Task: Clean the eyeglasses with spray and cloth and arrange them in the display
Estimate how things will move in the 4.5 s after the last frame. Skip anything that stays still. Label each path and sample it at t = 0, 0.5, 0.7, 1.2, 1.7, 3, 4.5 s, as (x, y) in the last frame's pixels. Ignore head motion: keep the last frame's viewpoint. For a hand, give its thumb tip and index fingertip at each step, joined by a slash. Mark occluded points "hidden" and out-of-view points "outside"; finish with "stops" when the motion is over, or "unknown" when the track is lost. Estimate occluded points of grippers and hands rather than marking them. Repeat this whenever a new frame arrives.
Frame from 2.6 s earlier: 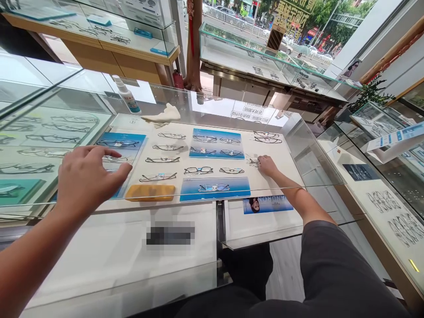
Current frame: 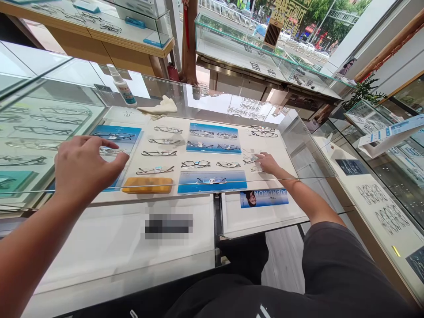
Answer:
two dark thin-framed eyeglasses: (264, 132) (264, 132) (264, 132) (264, 132) (264, 132) (260, 130) (255, 149)
right hand: (261, 164)/(256, 163) (261, 166)/(257, 162) (263, 169)/(261, 168) (261, 171)/(261, 171) (261, 170)/(260, 171) (265, 133)/(263, 131) (261, 153)/(257, 151)

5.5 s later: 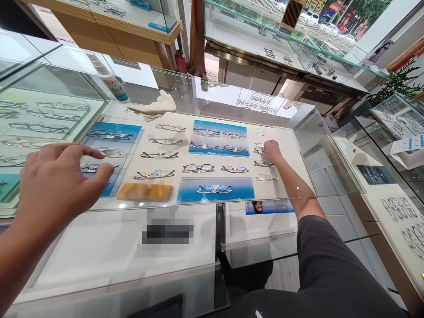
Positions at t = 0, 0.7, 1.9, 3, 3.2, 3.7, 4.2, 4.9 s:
two dark red-framed eyeglasses: (157, 165) (157, 165) (157, 165) (157, 165) (157, 165) (163, 165) (163, 164) (131, 199)
left hand: (111, 162)/(107, 157) (111, 162)/(104, 159) (111, 163)/(105, 157) (78, 170)/(83, 164) (9, 183)/(8, 166) outside outside outside
right hand: (266, 152)/(263, 150) (267, 150)/(263, 147) (268, 151)/(265, 151) (197, 220)/(191, 230) (180, 210)/(176, 212) (165, 174)/(165, 168) (164, 165)/(166, 164) (143, 201)/(143, 202)

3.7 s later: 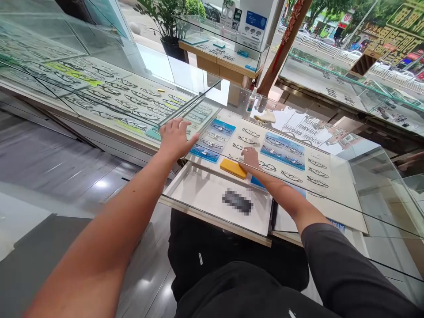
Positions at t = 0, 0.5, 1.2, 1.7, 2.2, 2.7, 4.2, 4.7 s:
two dark red-framed eyeglasses: (241, 154) (238, 153) (227, 166) (256, 167) (286, 148) (286, 151) (297, 153) (297, 153)
left hand: (197, 135)/(192, 123) (196, 135)/(191, 124) (195, 134)/(190, 123) (196, 132)/(190, 123) (196, 131)/(189, 122) (196, 131)/(189, 123) (194, 121)/(185, 121) (191, 123)/(185, 123)
right hand: (240, 160)/(241, 156) (240, 154)/(240, 154) (233, 170)/(233, 170) (267, 173)/(270, 174) (295, 150)/(295, 152) (294, 156)/(294, 157) (241, 142)/(242, 138) (246, 141)/(247, 138)

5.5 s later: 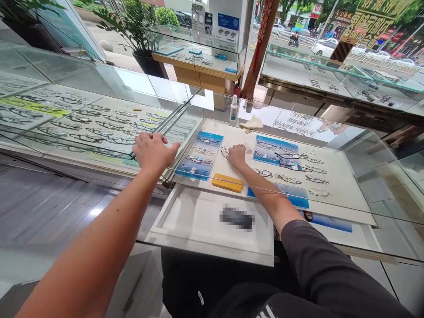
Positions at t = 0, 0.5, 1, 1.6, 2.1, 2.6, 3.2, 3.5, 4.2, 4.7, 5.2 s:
two thin gray-framed eyeglasses: (228, 154) (221, 196) (276, 159) (285, 137) (281, 139) (289, 141) stops
two burgundy-framed eyeglasses: (197, 164) (197, 164) (197, 164) (197, 164) (197, 164) (197, 164) (197, 164) (201, 164) (208, 186) (234, 193) (245, 156)
left hand: (175, 142)/(167, 144) (177, 141)/(166, 141) (177, 140)/(165, 141) (176, 140)/(165, 142) (177, 141)/(167, 143) (200, 192)/(187, 203) (192, 168)/(194, 167) (193, 168)/(194, 170) (194, 190)/(196, 190) (217, 194)/(213, 194) (235, 159)/(233, 157)
right hand: (230, 155)/(230, 154) (224, 199)/(228, 199) (291, 168)/(295, 168) (288, 143)/(289, 143) (284, 145)/(281, 142) (261, 192)/(254, 180) (259, 190)/(254, 180) (258, 191)/(254, 181) (258, 190)/(252, 179) (261, 183)/(261, 186) (262, 182)/(265, 190)

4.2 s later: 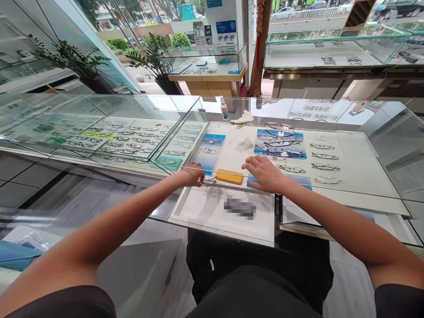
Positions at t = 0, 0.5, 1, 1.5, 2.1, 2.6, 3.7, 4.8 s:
two burgundy-framed eyeglasses: (209, 179) (213, 181) (233, 150) (234, 150) (234, 150) (227, 150) stops
left hand: (199, 184)/(200, 183) (202, 182)/(199, 183) (226, 153)/(224, 152) (226, 154)/(225, 153) (231, 154)/(230, 145) (234, 143)/(231, 139) (203, 152)/(207, 149) (205, 156)/(205, 159)
right hand: (248, 179)/(243, 170) (245, 172)/(249, 175) (247, 171)/(254, 178) (246, 172)/(253, 179) (245, 173)/(254, 180) (246, 172)/(254, 180) stops

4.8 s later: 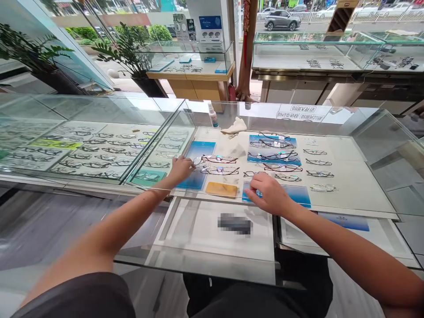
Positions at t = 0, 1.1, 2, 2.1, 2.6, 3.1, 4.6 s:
dark-framed eyeglasses with tags: (197, 163) (227, 134) (227, 144) (227, 144) (223, 147) stops
left hand: (194, 168)/(194, 171) (221, 137)/(217, 140) (219, 151)/(219, 152) (220, 152)/(219, 153) (246, 186)/(245, 170) (259, 244)/(242, 212) (172, 299)/(162, 278)
right hand: (246, 190)/(255, 197) (247, 187)/(254, 194) (246, 187)/(251, 194) (246, 187)/(252, 194) (259, 195)/(259, 198) (253, 239)/(254, 237) (174, 303)/(177, 300)

